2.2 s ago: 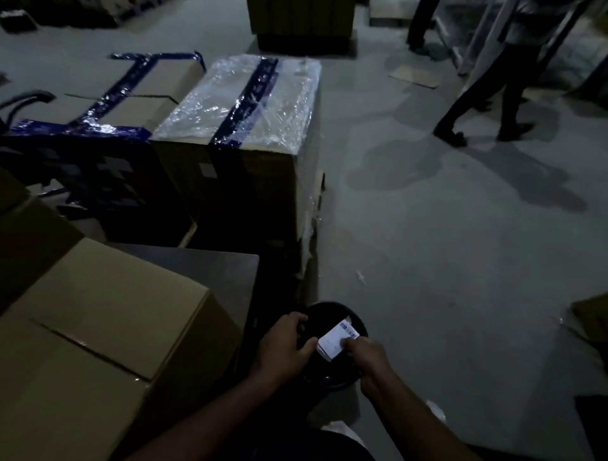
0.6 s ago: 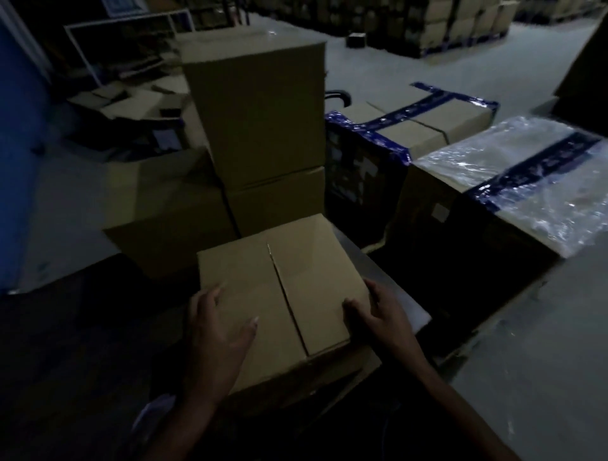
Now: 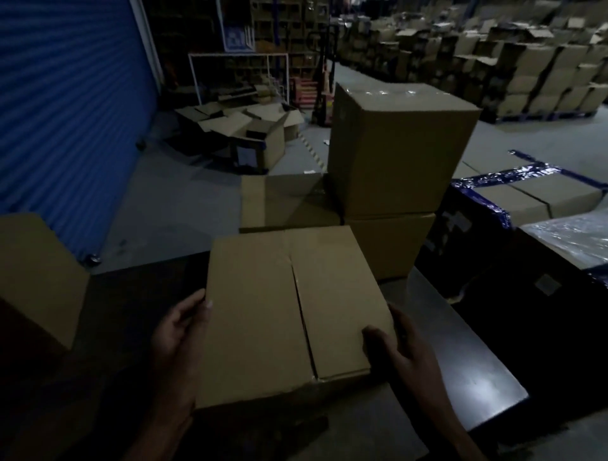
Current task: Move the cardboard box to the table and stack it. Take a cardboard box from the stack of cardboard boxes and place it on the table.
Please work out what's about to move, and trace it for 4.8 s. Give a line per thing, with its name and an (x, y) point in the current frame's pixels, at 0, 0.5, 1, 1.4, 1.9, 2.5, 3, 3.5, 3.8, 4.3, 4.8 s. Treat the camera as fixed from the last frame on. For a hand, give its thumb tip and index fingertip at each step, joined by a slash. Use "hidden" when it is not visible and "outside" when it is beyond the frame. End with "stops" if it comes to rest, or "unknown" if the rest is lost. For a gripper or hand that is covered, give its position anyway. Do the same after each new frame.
brown cardboard box: (293, 318) (275, 216) (259, 125) (281, 153) (281, 172) (291, 173) stops
brown cardboard box: (33, 285) (33, 285) (33, 285) (33, 285) (33, 285) (33, 285) (33, 285) (33, 285) outside outside outside

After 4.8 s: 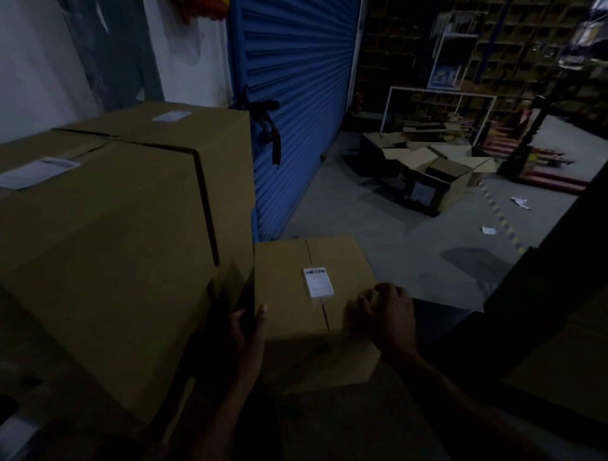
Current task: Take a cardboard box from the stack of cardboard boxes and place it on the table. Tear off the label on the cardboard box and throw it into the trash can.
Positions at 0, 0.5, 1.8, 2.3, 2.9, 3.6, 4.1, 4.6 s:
brown cardboard box: (313, 309) (375, 398) outside outside outside outside outside outside
white barcode label: (318, 282) (398, 381) outside outside outside outside outside outside
left hand: (261, 304)/(251, 312) (383, 414)/(331, 375) outside outside outside outside outside outside
right hand: (362, 299)/(375, 291) (465, 407)/(484, 411) outside outside outside outside outside outside

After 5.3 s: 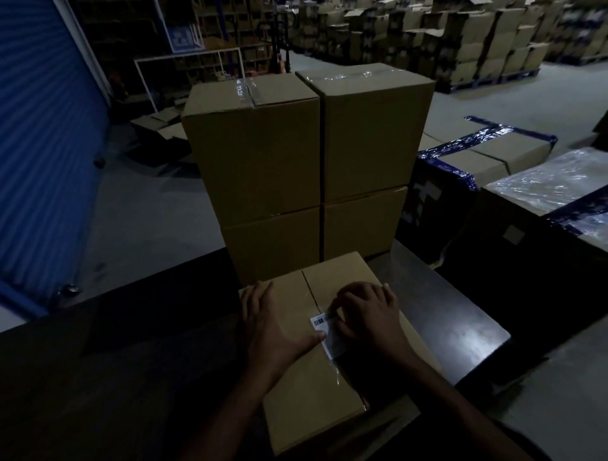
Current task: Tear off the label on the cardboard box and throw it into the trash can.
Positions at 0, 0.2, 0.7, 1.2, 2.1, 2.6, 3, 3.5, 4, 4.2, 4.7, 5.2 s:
white barcode label: (330, 335) (330, 335) (331, 334) (335, 325) (339, 323) (338, 322) (339, 323) (342, 324) (345, 326) (337, 328) stops
left hand: (326, 331)/(272, 280) (326, 331)/(271, 279) (327, 331)/(271, 280) (327, 317)/(277, 263) (330, 318)/(276, 274) (329, 319)/(277, 275) (329, 320)/(277, 274) (330, 321)/(277, 275) (328, 321)/(271, 278) (315, 327)/(253, 286) (326, 334)/(266, 284) (327, 334)/(267, 286)
right hand: (333, 318)/(332, 310) (332, 319)/(331, 309) (339, 315)/(339, 301) (351, 324)/(350, 310) (343, 314)/(340, 306) (341, 320)/(345, 309) (346, 323)/(351, 310) (353, 329)/(359, 317) (361, 335)/(369, 321) (355, 326)/(355, 312) (351, 324)/(357, 309) (349, 321)/(356, 304)

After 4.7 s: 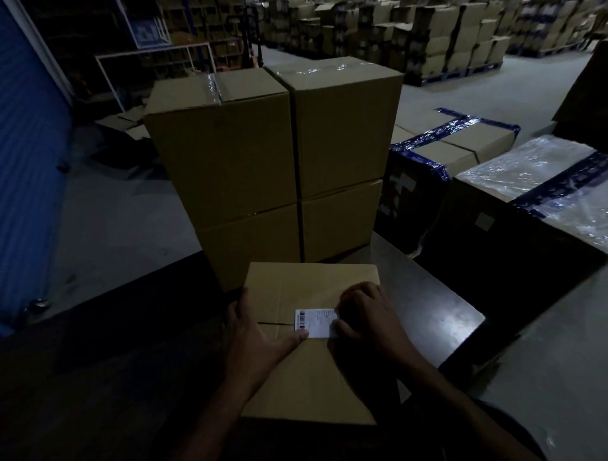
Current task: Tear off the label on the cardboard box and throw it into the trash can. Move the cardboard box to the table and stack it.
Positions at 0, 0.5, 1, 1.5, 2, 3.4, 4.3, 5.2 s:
brown cardboard box: (313, 347) (313, 349) (313, 349) (316, 346) (318, 346) (293, 343) (260, 331) (260, 331)
white barcode label: (315, 323) (315, 323) (315, 323) (316, 322) (316, 323) (398, 329) outside hidden
left hand: (307, 332)/(244, 286) (308, 332)/(245, 287) (307, 333)/(245, 287) (307, 332)/(244, 287) (306, 331)/(244, 287) (355, 326)/(344, 294) outside/(549, 438) (479, 362)/(464, 336)
right hand: (332, 319)/(337, 304) (330, 317)/(336, 299) (330, 317)/(337, 301) (330, 314)/(338, 299) (327, 311)/(333, 301) (419, 334)/(421, 331) outside (450, 361)/(452, 360)

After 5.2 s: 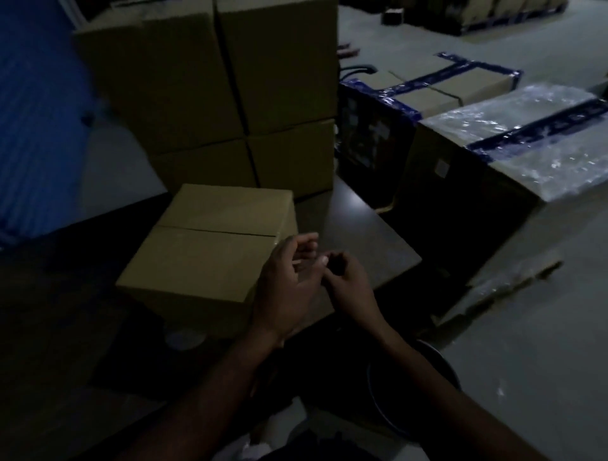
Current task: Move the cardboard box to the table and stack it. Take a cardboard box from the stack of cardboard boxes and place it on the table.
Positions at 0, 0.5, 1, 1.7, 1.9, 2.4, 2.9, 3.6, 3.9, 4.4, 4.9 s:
brown cardboard box: (214, 257) (243, 263) (175, 264) (132, 225) (130, 222) (133, 191) (130, 184) (116, 179) stops
left hand: (322, 257)/(316, 236) (140, 230)/(122, 212) (44, 249)/(29, 241) (21, 212)/outside (46, 226)/(52, 222) (76, 201)/(79, 186) (79, 190)/(78, 169) outside outside unknown
right hand: (314, 262)/(319, 264) (232, 259)/(251, 245) (149, 241)/(148, 223) (98, 214)/(97, 197) (98, 235)/(92, 211) (116, 212)/(116, 185) (105, 198)/(109, 174) outside outside outside outside

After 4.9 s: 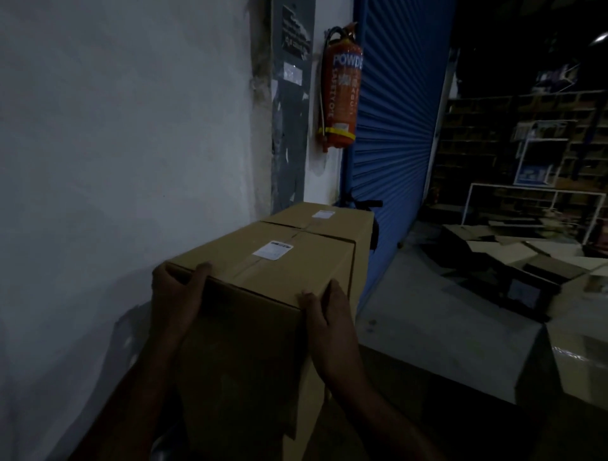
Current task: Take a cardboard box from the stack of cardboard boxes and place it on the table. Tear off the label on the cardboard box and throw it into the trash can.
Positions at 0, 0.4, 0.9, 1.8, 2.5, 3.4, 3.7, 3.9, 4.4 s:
brown cardboard box: (258, 314) (284, 316) outside outside hidden hidden hidden hidden hidden
white barcode label: (273, 250) (307, 250) outside outside hidden hidden hidden hidden hidden
left hand: (206, 262)/(174, 263) (222, 286)/(168, 275) outside/(487, 429) outside outside unknown
right hand: (306, 291)/(307, 278) (382, 333)/(393, 291) outside unknown

